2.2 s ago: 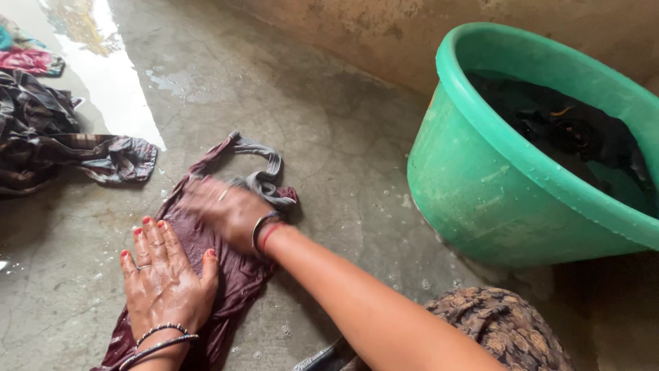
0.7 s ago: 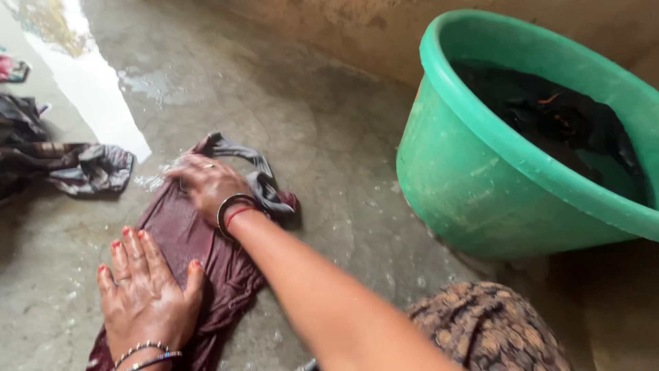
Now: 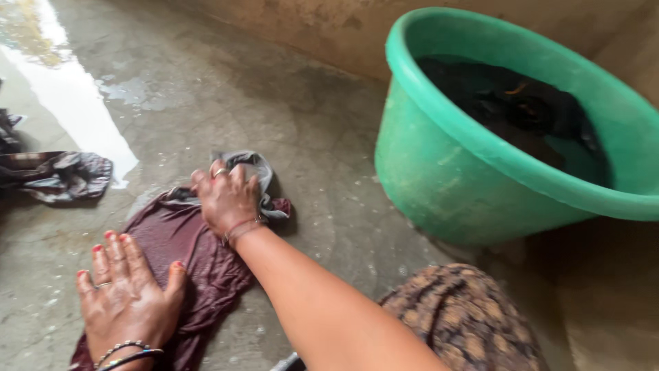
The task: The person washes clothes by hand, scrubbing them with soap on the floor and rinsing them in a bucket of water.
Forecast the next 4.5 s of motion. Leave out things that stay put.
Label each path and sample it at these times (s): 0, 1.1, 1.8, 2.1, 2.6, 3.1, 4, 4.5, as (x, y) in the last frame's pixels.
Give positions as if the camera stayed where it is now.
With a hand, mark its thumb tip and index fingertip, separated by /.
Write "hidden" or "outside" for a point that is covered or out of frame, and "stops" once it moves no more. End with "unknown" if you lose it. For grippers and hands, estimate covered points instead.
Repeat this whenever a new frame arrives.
maroon garment with grey trim: (196, 247) (254, 225) (258, 207) (253, 185) (263, 178) (257, 163) (219, 192) (228, 197)
left hand: (177, 266)/(120, 236) (271, 191)/(262, 167) (272, 145)/(269, 140) (243, 134)/(254, 144) (267, 137)/(257, 138) (287, 159)/(267, 145) (241, 149)/(240, 160) (266, 194)/(274, 194)
right hand: (200, 186)/(199, 181) (299, 188)/(262, 188) (294, 158)/(268, 161) (294, 177)/(250, 168) (284, 165)/(264, 154) (274, 165)/(246, 151) (248, 166)/(232, 173) (273, 166)/(229, 177)

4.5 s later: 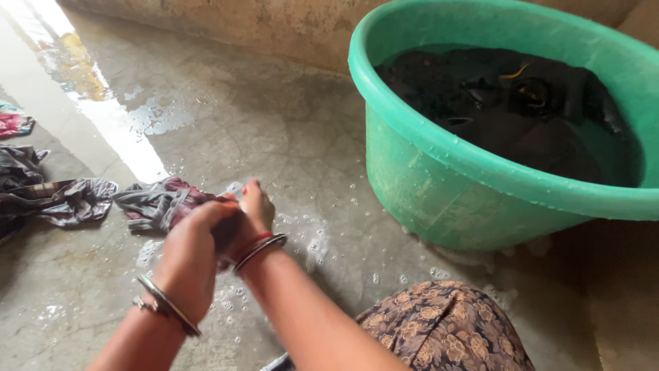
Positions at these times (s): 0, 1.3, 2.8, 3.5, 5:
maroon garment with grey trim: (191, 211) (173, 206) (183, 209) stops
left hand: (220, 207)/(233, 206) (168, 170)/(193, 181) (204, 209)/(179, 184) (138, 181)/(169, 168) (204, 169)/(194, 170)
right hand: (244, 177)/(199, 191) (218, 178)/(171, 184) (201, 183)/(184, 190) (229, 200)/(175, 201) (204, 178)/(180, 179)

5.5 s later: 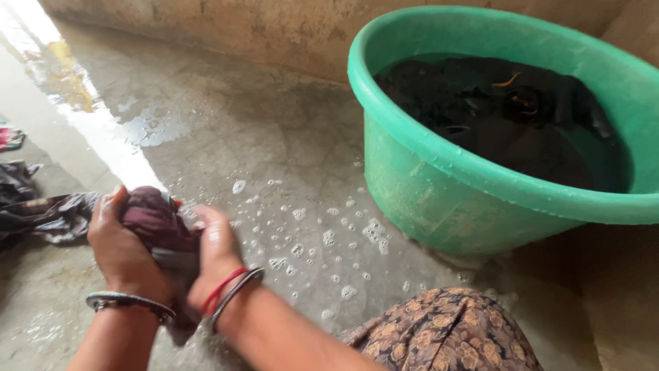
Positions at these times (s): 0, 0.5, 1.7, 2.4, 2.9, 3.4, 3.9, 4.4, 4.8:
maroon garment with grey trim: (165, 237) (176, 237) (182, 240) (222, 207) (189, 206) (198, 218) (165, 218) (209, 211) (223, 208)
left hand: (117, 192)/(150, 191) (125, 191)/(147, 187) (174, 169)/(170, 174) (254, 207)/(225, 192) (190, 180)/(168, 163) (150, 180)/(177, 180) (82, 206)/(95, 210) (200, 176)/(209, 201) (214, 183)/(223, 197)
right hand: (205, 206)/(171, 210) (214, 199)/(172, 200) (212, 203)/(188, 205) (221, 212)/(194, 204) (216, 201)/(191, 198) (249, 190)/(233, 202) (182, 233)/(189, 226) (227, 183)/(216, 210) (232, 182)/(227, 214)

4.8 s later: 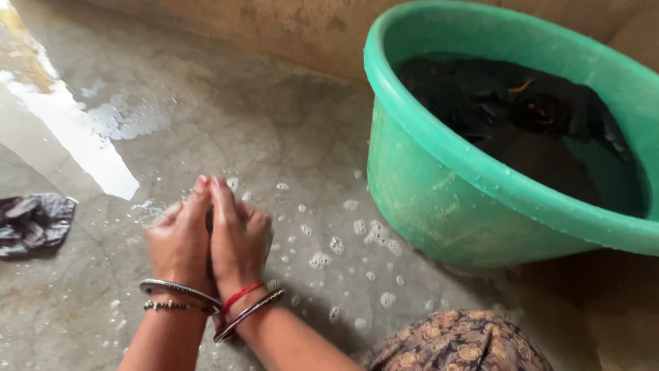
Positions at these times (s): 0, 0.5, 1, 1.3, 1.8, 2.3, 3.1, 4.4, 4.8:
maroon garment with grey trim: (209, 222) (211, 217) (206, 224) (204, 229) (228, 203) (225, 207) (208, 232) (201, 232) (197, 240)
left hand: (198, 190)/(208, 205) (194, 191)/(205, 217) (190, 206)/(199, 238) (178, 194)/(202, 216) (211, 192)/(225, 210) (197, 185)/(211, 216) (177, 211)/(206, 206) (213, 201)/(212, 214) (164, 214)/(186, 223)
right hand: (221, 191)/(213, 226) (229, 186)/(229, 226) (212, 201)/(220, 226) (216, 199)/(204, 220) (252, 180)/(238, 204) (244, 181)/(231, 211) (198, 215)/(206, 212) (242, 159)/(214, 206) (251, 175)/(221, 209)

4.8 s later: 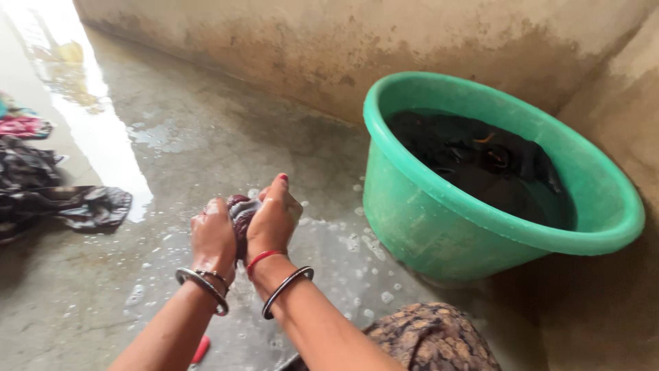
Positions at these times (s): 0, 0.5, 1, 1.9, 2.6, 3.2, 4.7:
maroon garment with grey trim: (241, 218) (82, 191) outside (88, 225) hidden hidden hidden
left hand: (216, 200)/(227, 212) (57, 161)/(90, 160) outside (235, 29)/(236, 36) (411, 141)/(415, 113) (400, 230)/(402, 183) (407, 211)/(416, 169)
right hand: (286, 175)/(262, 197) (124, 134)/(116, 151) outside (224, 18)/(219, 28) (413, 131)/(424, 111) (418, 219)/(416, 201) (430, 182)/(428, 182)

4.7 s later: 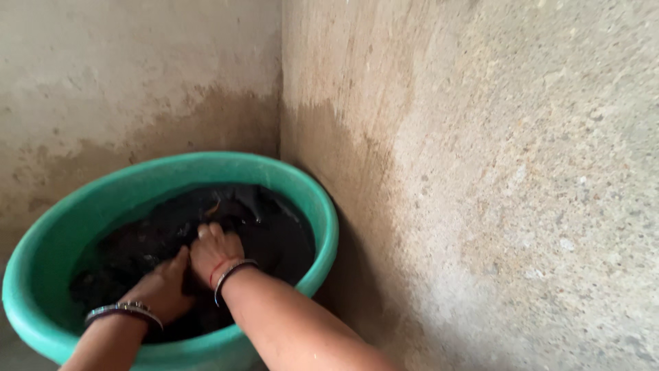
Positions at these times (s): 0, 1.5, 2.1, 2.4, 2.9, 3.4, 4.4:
black shorts with elastic waistband: (191, 273) outside hidden hidden hidden hidden outside
left hand: (194, 297)/(183, 247) outside unknown

